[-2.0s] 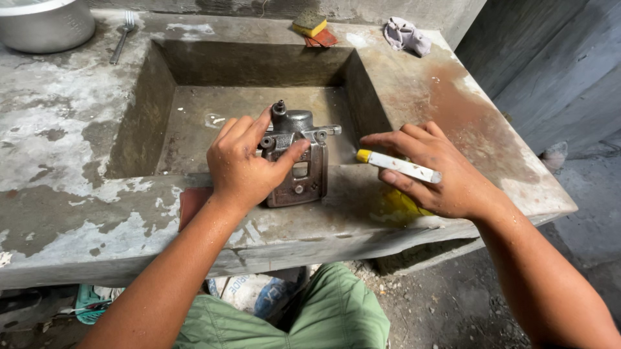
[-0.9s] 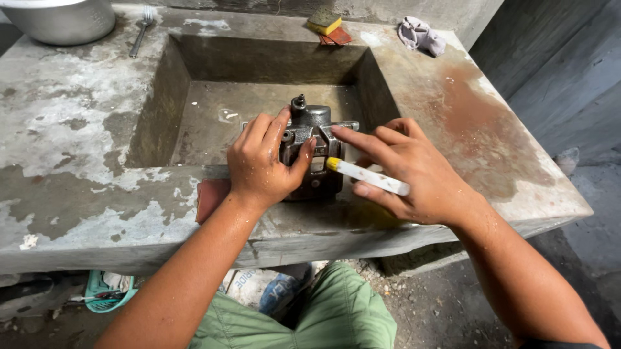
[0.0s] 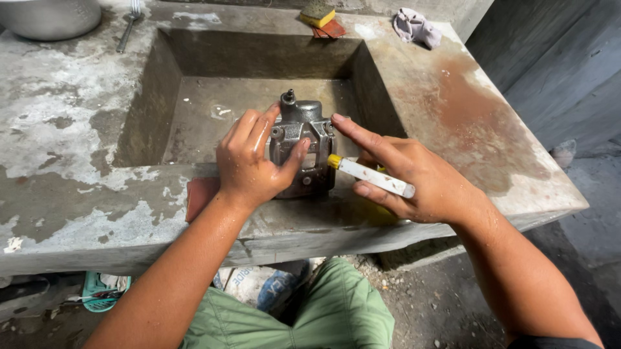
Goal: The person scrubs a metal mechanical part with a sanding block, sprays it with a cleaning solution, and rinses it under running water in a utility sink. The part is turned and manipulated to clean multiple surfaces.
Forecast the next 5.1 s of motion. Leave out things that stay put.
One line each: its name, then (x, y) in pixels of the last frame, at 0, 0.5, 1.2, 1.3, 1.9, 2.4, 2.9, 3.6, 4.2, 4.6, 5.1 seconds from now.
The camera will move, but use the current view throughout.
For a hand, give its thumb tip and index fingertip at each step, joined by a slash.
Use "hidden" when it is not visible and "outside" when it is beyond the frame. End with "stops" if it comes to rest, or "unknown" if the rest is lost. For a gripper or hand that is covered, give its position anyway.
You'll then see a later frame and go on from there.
yellow spray bottle: (378, 194) (435, 178) (396, 182) (397, 182) (399, 187) (393, 189) (390, 190) (384, 191) (411, 178) (403, 181) (420, 171)
left hand: (304, 138)/(280, 108) (282, 132)/(279, 110) (278, 134)/(276, 113) (278, 133)/(275, 111) (280, 133)/(276, 112) stops
right hand: (355, 192)/(344, 114) (422, 177)/(417, 103) (371, 166)/(374, 155) (369, 167)/(377, 161) (374, 177)/(381, 168) (368, 182)/(376, 169) (364, 186)/(371, 169) (353, 188)/(367, 171) (376, 155)/(381, 155) (365, 152)/(374, 152) (390, 132)/(378, 146)

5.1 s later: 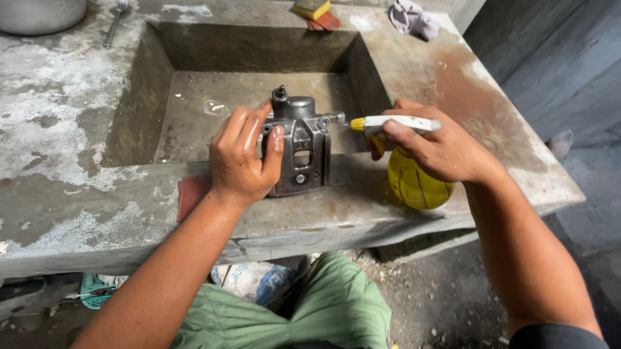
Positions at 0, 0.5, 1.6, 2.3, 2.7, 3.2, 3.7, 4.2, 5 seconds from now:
metal brake caliper: (297, 145) (292, 145) (292, 148) (290, 147) (284, 144) (284, 141) (286, 136) stops
yellow spray bottle: (416, 166) (417, 173) (404, 183) (410, 179) (406, 162) (410, 166) (404, 171) (400, 183) (378, 185)
left hand: (277, 128)/(270, 104) (272, 128)/(266, 102) (269, 131)/(264, 106) (268, 130)/(263, 106) (263, 126)/(259, 103) (261, 118)/(258, 99) (265, 115)/(258, 98) (265, 112)/(257, 97) (268, 110)/(260, 97)
right hand: (386, 127)/(374, 141) (395, 110)/(368, 122) (354, 134)/(359, 158) (372, 124)/(356, 144) (365, 91)/(354, 136) (372, 96)/(354, 135) (352, 110)/(354, 149) (334, 133)/(349, 164) (307, 145)/(328, 164)

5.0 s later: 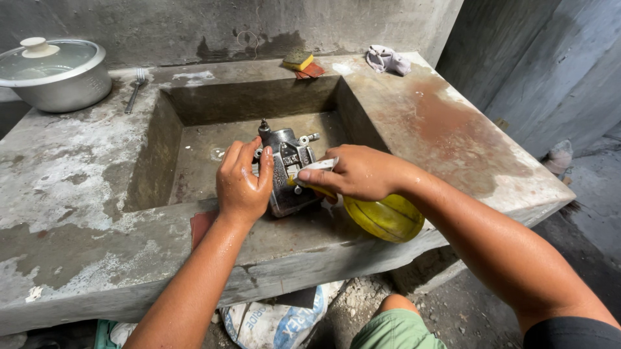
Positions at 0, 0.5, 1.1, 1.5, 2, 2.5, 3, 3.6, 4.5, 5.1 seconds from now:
yellow spray bottle: (377, 207) (380, 219) (379, 219) (382, 217) (379, 208) (376, 217) (372, 216) (370, 219) (408, 201) (402, 203)
left hand: (269, 150)/(261, 141) (271, 152)/(263, 140) (273, 153)/(262, 139) (272, 153)/(263, 139) (272, 156)/(264, 140) (269, 157)/(266, 139) (269, 155)/(267, 139) (270, 156)/(266, 139) (282, 162)/(262, 141) (278, 160)/(258, 128)
right hand: (306, 177)/(329, 193) (302, 205)/(310, 195) (301, 204)/(317, 194) (301, 204)/(312, 190) (312, 175)/(322, 174) (299, 192)/(310, 185) (295, 189)/(309, 183) (291, 194)/(308, 186) (360, 165)/(352, 149) (341, 162)/(329, 130)

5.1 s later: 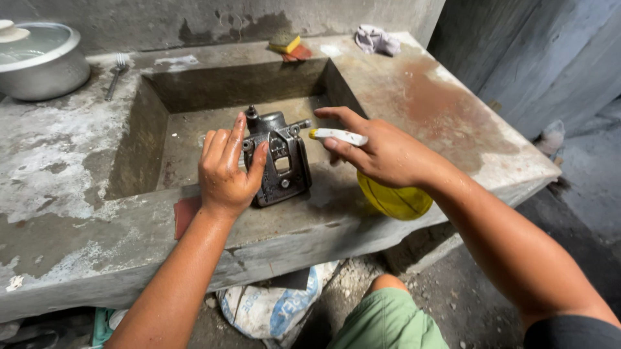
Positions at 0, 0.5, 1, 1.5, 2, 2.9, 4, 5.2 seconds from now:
yellow spray bottle: (389, 184) (389, 187) (387, 194) (394, 185) (397, 175) (393, 177) (389, 188) (372, 203)
right hand: (326, 144)/(315, 112) (329, 148)/(319, 101) (322, 165)/(311, 117) (338, 155)/(324, 128) (352, 133)/(337, 92) (339, 140)/(334, 76) (332, 171)/(320, 95) (311, 213)/(288, 140)

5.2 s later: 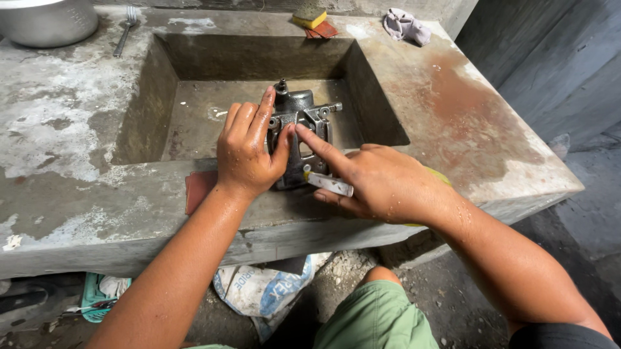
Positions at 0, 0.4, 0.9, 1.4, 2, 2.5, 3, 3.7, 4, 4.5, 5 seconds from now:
metal brake caliper: (300, 138) (300, 138) (300, 136) (292, 136) (308, 127) (292, 129) (297, 126) (299, 128) (299, 128) (276, 153) (267, 183)
yellow spray bottle: (388, 197) (387, 199) (409, 193) (441, 181) (451, 180) (424, 195) (409, 193) (412, 192) (412, 190) (462, 172) (484, 139)
left hand: (290, 125)/(271, 86) (293, 124)/(273, 85) (302, 131)/(273, 85) (296, 145)/(264, 77) (344, 130)/(300, 92) (293, 111)/(290, 83) (303, 113)/(302, 87) (297, 122)/(305, 73) (297, 136)/(302, 74) (268, 130)/(262, 117) (251, 171)/(256, 172)
right hand: (323, 200)/(308, 122) (320, 209)/(299, 133) (350, 198)/(328, 126) (387, 159)/(386, 79) (403, 149)/(416, 71) (348, 182)/(346, 98) (335, 191)/(329, 111) (346, 189)/(341, 109) (349, 184)/(344, 106) (453, 133)/(469, 70) (524, 151)/outside

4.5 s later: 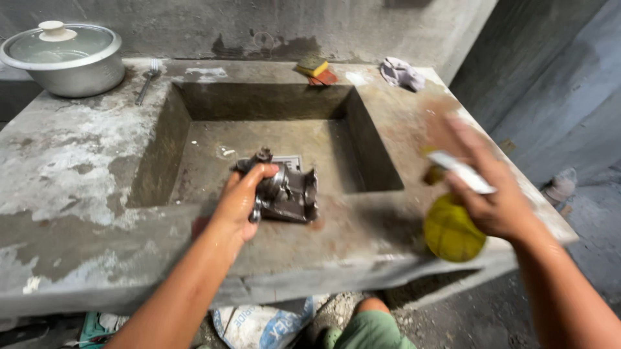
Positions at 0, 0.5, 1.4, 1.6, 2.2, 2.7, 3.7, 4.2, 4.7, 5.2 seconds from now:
metal brake caliper: (279, 190) (270, 219) (266, 193) (287, 177) (316, 212) (322, 199) (328, 200) (320, 211) (312, 211) (301, 209)
yellow spray bottle: (455, 215) (475, 184) stops
left hand: (272, 169)/(267, 156) (255, 208)/(259, 208) (249, 181)/(252, 184) (272, 161)/(276, 166) (295, 188)/(313, 206) (314, 182)/(305, 187) (317, 193)/(319, 200) (306, 202)/(281, 242) (325, 196)/(300, 219) (297, 184)/(295, 200)
right hand: (447, 176)/(458, 120) (516, 195)/outside (280, 59)/(303, 51) (309, 143)/(302, 152) (325, 187)/(331, 180) (352, 179)/(336, 177) (363, 180)/(348, 181) (344, 179)/(338, 182) (338, 183)/(332, 189) (309, 181)/(307, 186)

